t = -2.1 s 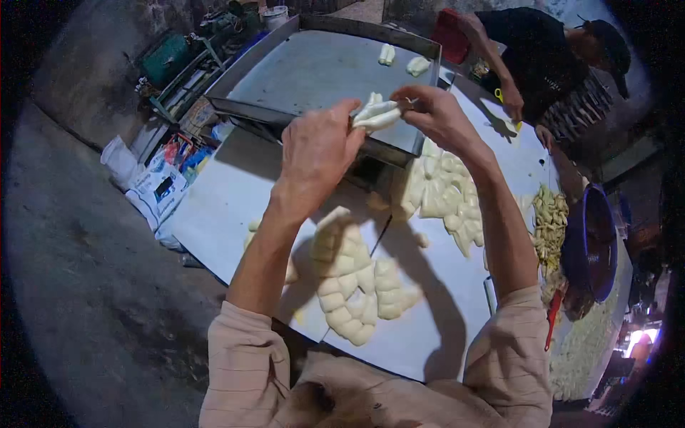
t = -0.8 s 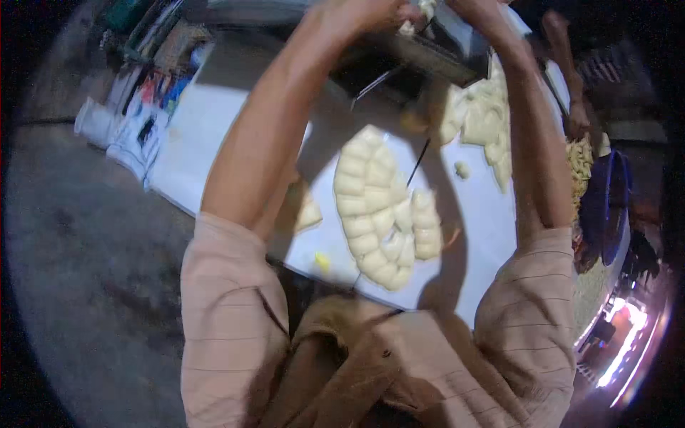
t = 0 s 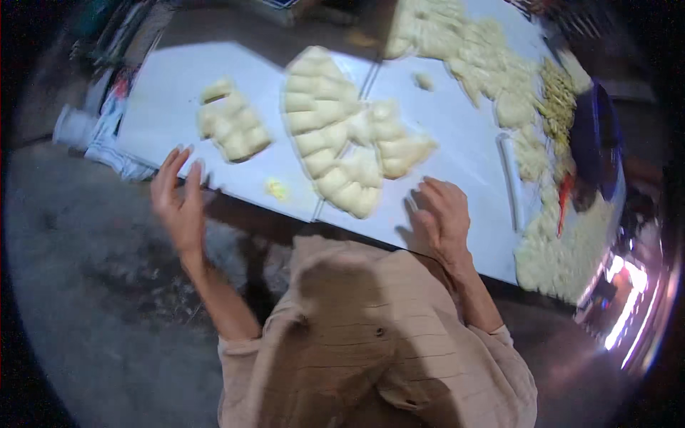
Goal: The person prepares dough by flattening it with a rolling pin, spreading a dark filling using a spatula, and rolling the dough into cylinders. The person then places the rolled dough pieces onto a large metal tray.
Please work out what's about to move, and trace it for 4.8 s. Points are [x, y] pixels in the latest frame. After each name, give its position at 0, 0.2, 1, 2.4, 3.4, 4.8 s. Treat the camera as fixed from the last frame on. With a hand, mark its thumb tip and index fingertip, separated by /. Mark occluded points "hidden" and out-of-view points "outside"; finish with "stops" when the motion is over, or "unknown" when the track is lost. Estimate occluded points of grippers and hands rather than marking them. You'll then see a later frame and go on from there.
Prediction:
white rolling pin: [512, 182] [512, 182] [512, 182] [512, 182] [512, 182] [467, 176]
pale dough piece: [422, 148] [422, 148] [412, 147] [474, 205] hidden [460, 203]
left hand: [193, 165]/[185, 149] [221, 180]/[213, 166] [389, 168]/[387, 130] [411, 178]/[414, 145] [444, 235]/[459, 205] [455, 141]/[455, 111]
right hand: [409, 220]/[421, 186] [423, 240]/[453, 208] [412, 153]/[424, 129] [473, 217]/[468, 203] [454, 219]/[471, 193] [485, 159]/[499, 139]

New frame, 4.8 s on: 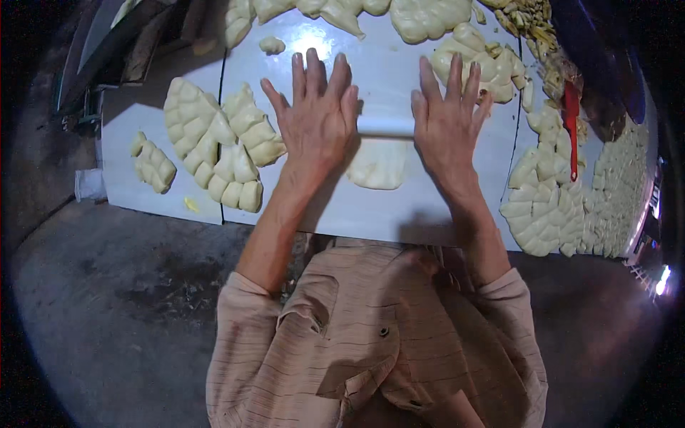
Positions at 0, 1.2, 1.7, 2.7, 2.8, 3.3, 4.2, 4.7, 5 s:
white rolling pin: [385, 126] [378, 191] [371, 110] [448, 98] stops
red spatula: [572, 123] [572, 123] [572, 123] [572, 123] [571, 116] [621, 109] [595, 65] [609, 68] [540, 112]
left hand: [352, 89]/[340, 54] [366, 200]/[343, 158] [361, 45]/[343, 11] [376, 162]/[354, 108] [383, 163]/[362, 108] [355, 159]/[310, 126] [325, 189]/[286, 179] [330, 197]/[295, 180] [357, 189]/[324, 165]
right hand: [414, 94]/[424, 61] [395, 200]/[393, 167] [385, 88]/[401, 42] [510, 116]/[528, 105] [559, 126]/[569, 125] [615, 121]/[617, 115] [589, 61]/[592, 74] [605, 64]/[606, 77] [548, 115]/[544, 119]

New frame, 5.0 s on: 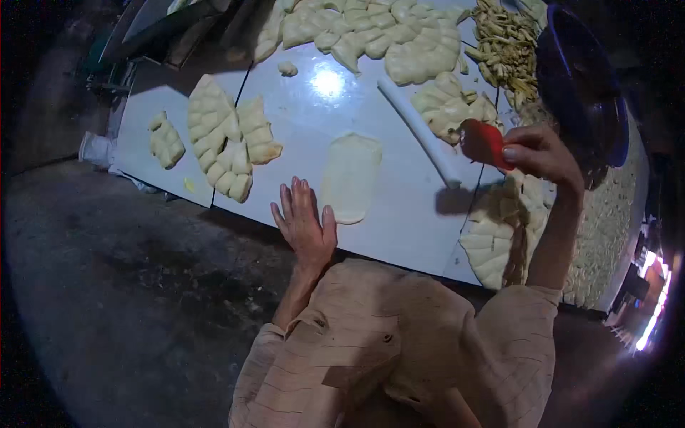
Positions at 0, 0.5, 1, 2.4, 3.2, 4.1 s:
red spatula: [492, 148] [365, 190] [376, 193] [592, 147] [542, 167] [542, 167]
left hand: [327, 206]/[302, 180] [339, 221]/[318, 189] [358, 231]/[348, 191] [336, 234]/[332, 211] [331, 241]/[328, 218] [336, 236]/[334, 219]
right hand: [503, 151]/[501, 157] [383, 202]/[390, 192] [392, 206]/[398, 201] [592, 161]/[595, 152] [499, 87]/[508, 83] [432, 165]/[430, 159]

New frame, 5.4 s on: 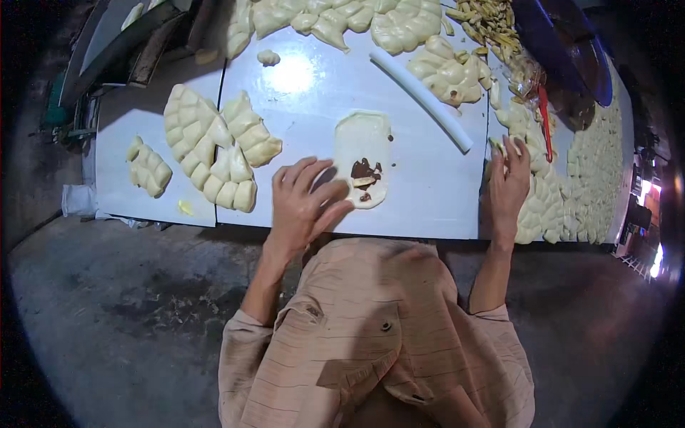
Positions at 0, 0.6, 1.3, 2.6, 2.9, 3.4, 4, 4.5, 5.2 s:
pale dough piece: [362, 158] [362, 150] [363, 146] [367, 141] [362, 136] [365, 131] [365, 122] [364, 118] [337, 66]
left hand: [347, 206]/[342, 181] [336, 179]/[335, 168] [349, 169]/[347, 157] [359, 172]/[347, 110] [342, 162]/[344, 148] [348, 158]/[353, 142] [343, 135]/[348, 121] [347, 128]/[351, 107] [325, 82]/[325, 64]
right hand: [498, 152]/[505, 137] [389, 181]/[389, 170] [380, 169]/[385, 165] [381, 162]/[390, 114] [381, 162]/[386, 148] [384, 160]/[380, 141] [391, 141]/[384, 122] [384, 138]/[378, 114] [367, 78]/[361, 65]

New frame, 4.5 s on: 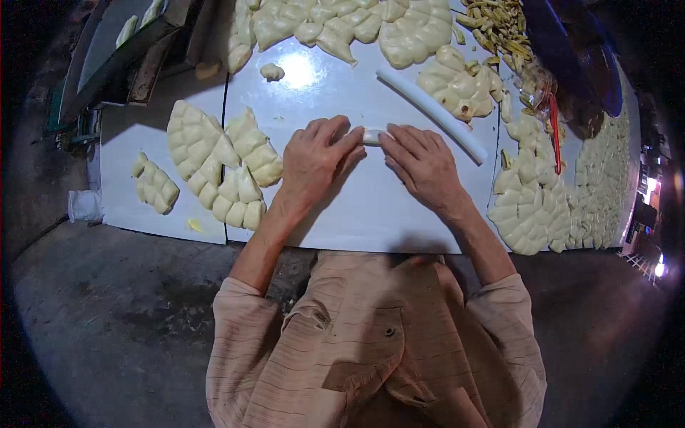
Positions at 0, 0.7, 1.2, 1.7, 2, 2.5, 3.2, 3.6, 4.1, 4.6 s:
white rolling pin: [433, 114] [433, 114] [433, 114] [433, 114] [433, 114] [433, 114] [433, 114] [433, 114] [429, 113] [371, 196]
pale dough piece: [372, 137] [347, 85] [340, 94] stops
pale dough piece: [242, 123] [242, 123] [242, 123] [251, 139] [261, 131] [335, 142] [368, 193] [377, 187] [385, 182] [373, 178]
left hand: [355, 144]/[359, 123] [331, 98]/[330, 78] [248, 136]/[204, 113] [270, 140]/[222, 117] [272, 138]/[246, 118] [259, 137]/[254, 120] [335, 195]/[336, 166] [374, 225]/[367, 181] [396, 231]/[389, 187] [361, 208]/[344, 169]
right hand: [393, 153]/[387, 129] [375, 94]/[369, 80] [263, 121]/[255, 103] [235, 118]/[240, 101] [270, 129]/[270, 111] [341, 168]/[332, 151] [367, 200]/[364, 182] [361, 231]/[368, 172] [436, 138]/[449, 114] [402, 195]/[395, 169]

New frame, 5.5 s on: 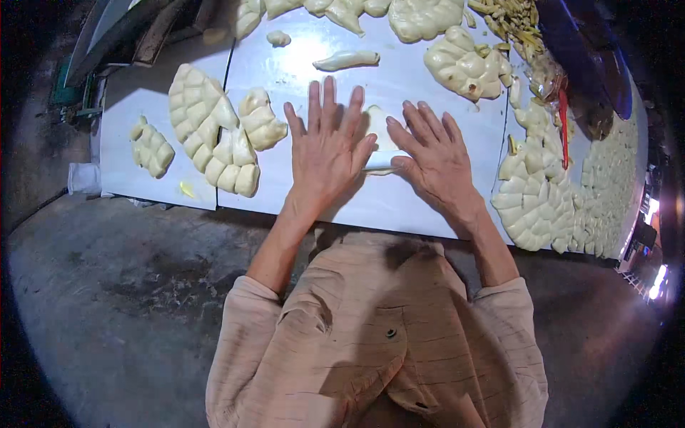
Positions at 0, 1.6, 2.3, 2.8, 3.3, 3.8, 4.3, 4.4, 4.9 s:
white rolling pin: [381, 160] [361, 101] [462, 108] stops
red spatula: [563, 120] [563, 120] [563, 120] [554, 112] [610, 101] [570, 54] [581, 64] [586, 64] [573, 86]
left hand: [375, 136]/[356, 85] [353, 40]/[334, 4] [383, 141]/[361, 89] [362, 139]/[328, 97] [336, 130]/[298, 103] [331, 136]/[292, 111] [337, 135]/[295, 109] [337, 135]/[295, 109] [346, 144]/[299, 113]
right hand: [394, 159]/[392, 122] [389, 123]/[376, 95] [372, 146]/[389, 94] [550, 127]/[559, 122] [611, 120]/[611, 115] [575, 60]/[574, 52] [587, 69]/[588, 79] [590, 68]/[592, 79] [586, 94]/[580, 103]

